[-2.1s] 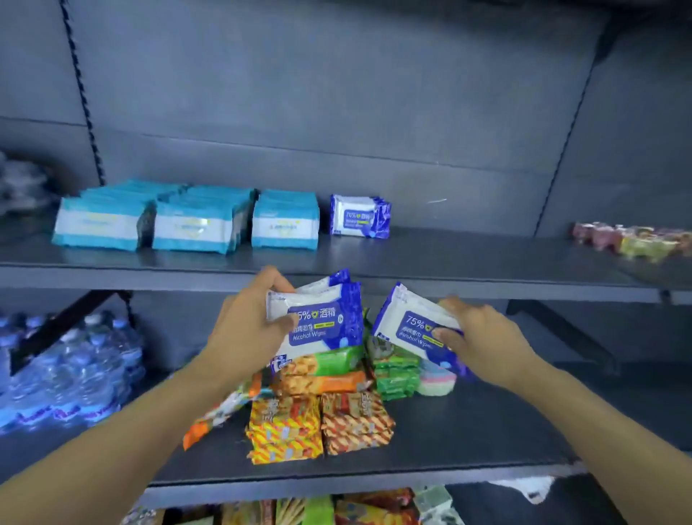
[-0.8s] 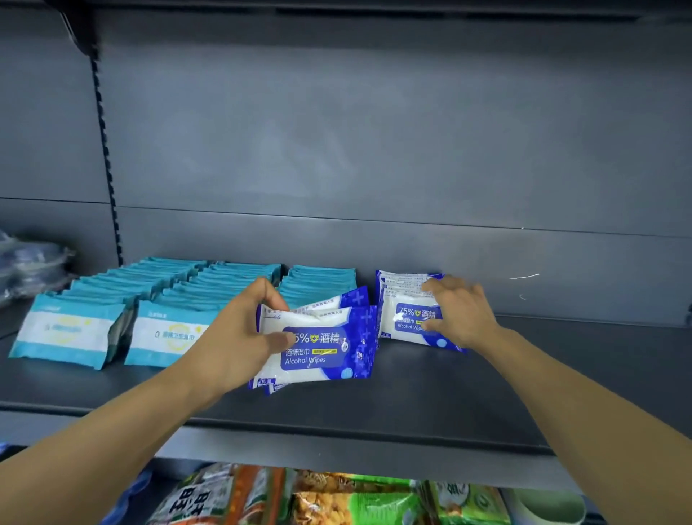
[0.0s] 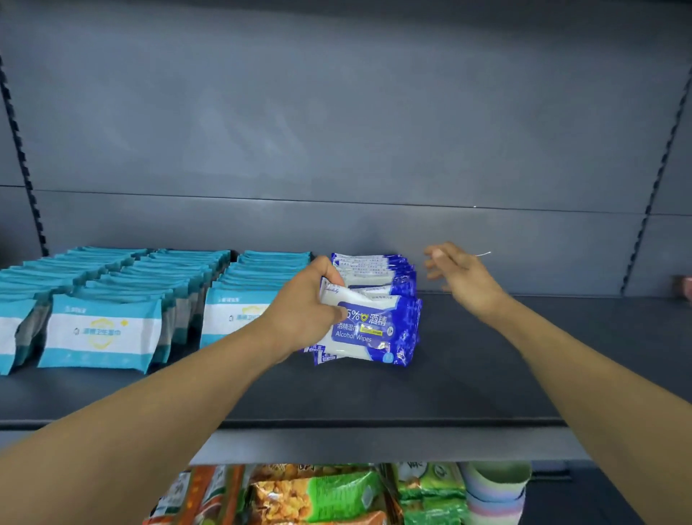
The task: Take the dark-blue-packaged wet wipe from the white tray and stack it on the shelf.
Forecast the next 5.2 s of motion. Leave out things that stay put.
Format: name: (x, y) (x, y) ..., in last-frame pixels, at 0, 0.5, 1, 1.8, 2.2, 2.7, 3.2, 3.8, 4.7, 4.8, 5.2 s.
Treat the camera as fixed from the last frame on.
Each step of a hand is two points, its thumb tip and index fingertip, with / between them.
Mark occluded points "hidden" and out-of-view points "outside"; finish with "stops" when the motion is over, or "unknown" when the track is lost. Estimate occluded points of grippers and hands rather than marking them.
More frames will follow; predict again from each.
dark-blue wet wipe packs: (365, 326) (378, 314) (373, 307) (379, 306) (378, 307) (371, 307) stops
left hand: (341, 310)/(337, 291) (362, 321)/(350, 274) (353, 312)/(340, 267) (356, 325)/(330, 265) (355, 310)/(341, 281) (326, 479)/(313, 439) outside outside outside outside outside
right hand: (433, 250)/(421, 251) (411, 311)/(416, 278) (406, 302)/(424, 279) (401, 327)/(423, 302) (419, 333)/(433, 302) (406, 478)/(405, 409) outside outside outside outside outside

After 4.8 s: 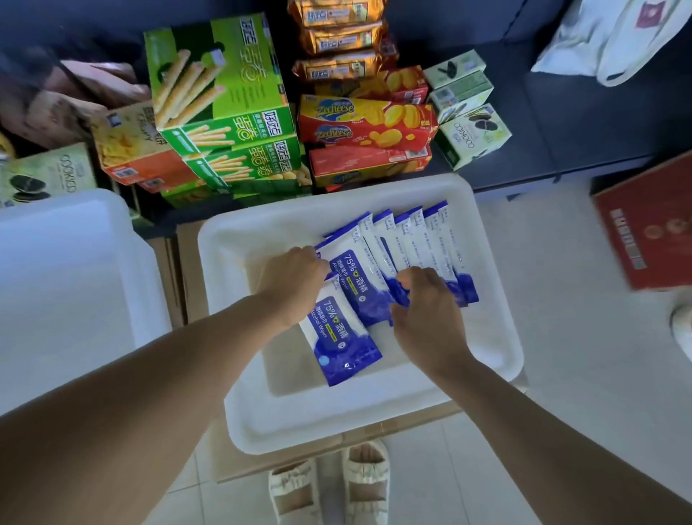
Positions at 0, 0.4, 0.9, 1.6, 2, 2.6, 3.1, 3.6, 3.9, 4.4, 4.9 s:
dark-blue wet wipe packs: (337, 326) (334, 329) (335, 308) (316, 308) (304, 297) (257, 288) hidden hidden hidden hidden hidden
dark-blue wet wipe pack: hidden hidden (357, 264) (364, 279) (359, 283) (393, 252) hidden hidden hidden hidden hidden
left hand: (320, 289)/(317, 271) (324, 311)/(315, 283) (317, 287)/(312, 262) (313, 294)/(309, 276) (300, 282)/(300, 249) (238, 267)/(241, 239) unknown
right hand: (400, 298)/(399, 280) (365, 296)/(387, 285) (360, 317)/(374, 319) (391, 302)/(396, 292) (375, 281)/(396, 258) (406, 241)/(424, 205) unknown

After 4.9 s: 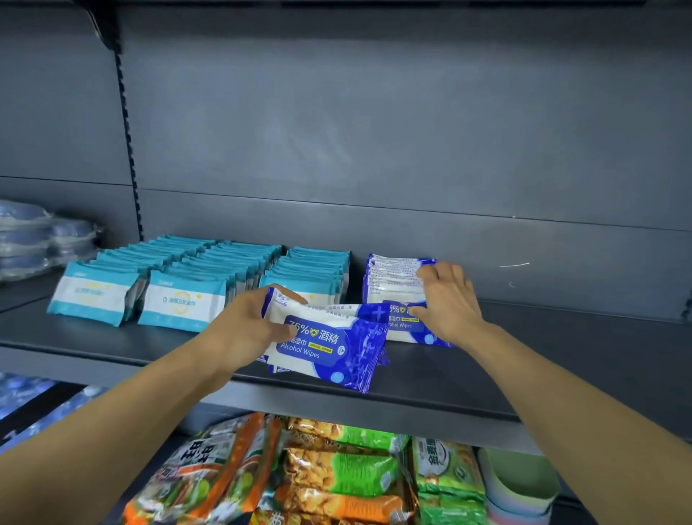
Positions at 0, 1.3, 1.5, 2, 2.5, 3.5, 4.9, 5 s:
dark-blue wet wipe packs: (322, 341) (511, 309) (521, 290) (489, 281) (477, 286) (479, 285) (501, 300) (501, 300)
dark-blue wet wipe pack: (409, 316) (416, 334) (416, 334) (415, 331) (403, 314) (408, 315) (408, 344) (408, 344)
left hand: (302, 328)/(302, 308) (480, 303)/(476, 284) (500, 286)/(490, 269) (400, 358)/(410, 288) (384, 336)/(397, 282) (394, 325)/(406, 269) (395, 345)/(388, 308) (398, 374)/(390, 332)
right hand: (410, 303)/(421, 272) (527, 300)/(527, 282) (528, 291)/(537, 286) (494, 278)/(494, 273) (486, 284)/(485, 265) (491, 289)/(492, 262) (512, 339)/(522, 301) (515, 371)/(524, 332)

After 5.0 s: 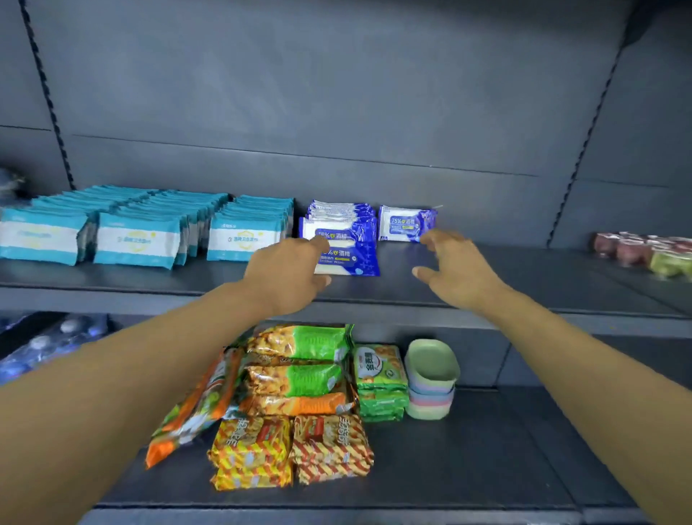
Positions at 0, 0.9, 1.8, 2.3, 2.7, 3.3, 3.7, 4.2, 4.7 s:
left hand: (330, 272)/(324, 246) outside outside outside outside outside outside outside outside
right hand: (413, 269)/(421, 243) outside outside outside outside outside outside outside outside

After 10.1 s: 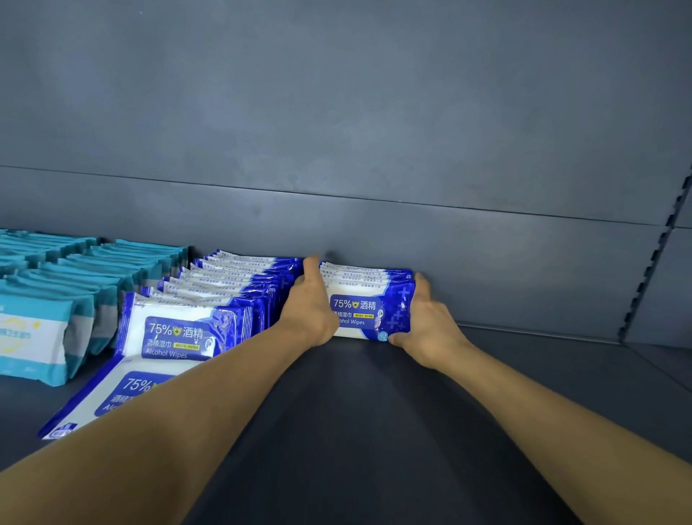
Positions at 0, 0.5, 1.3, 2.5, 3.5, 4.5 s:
dark-blue wet wipe pack: (128, 393) (128, 393) (150, 405) (194, 357) (361, 323) (363, 324)
dark-blue wet wipe packs: (361, 310) (365, 312) (337, 317) (337, 317) hidden hidden
left hand: (332, 319)/(317, 257) (321, 313)/(334, 253) (119, 419)/(115, 351) (158, 365)/(131, 313) (328, 333)/(309, 264) (323, 337)/(318, 264)
right hand: (388, 335)/(411, 273) (392, 326)/(417, 263) (184, 426)/(250, 363) (241, 367)/(278, 333) (395, 323)/(410, 309) (388, 344)/(416, 297)

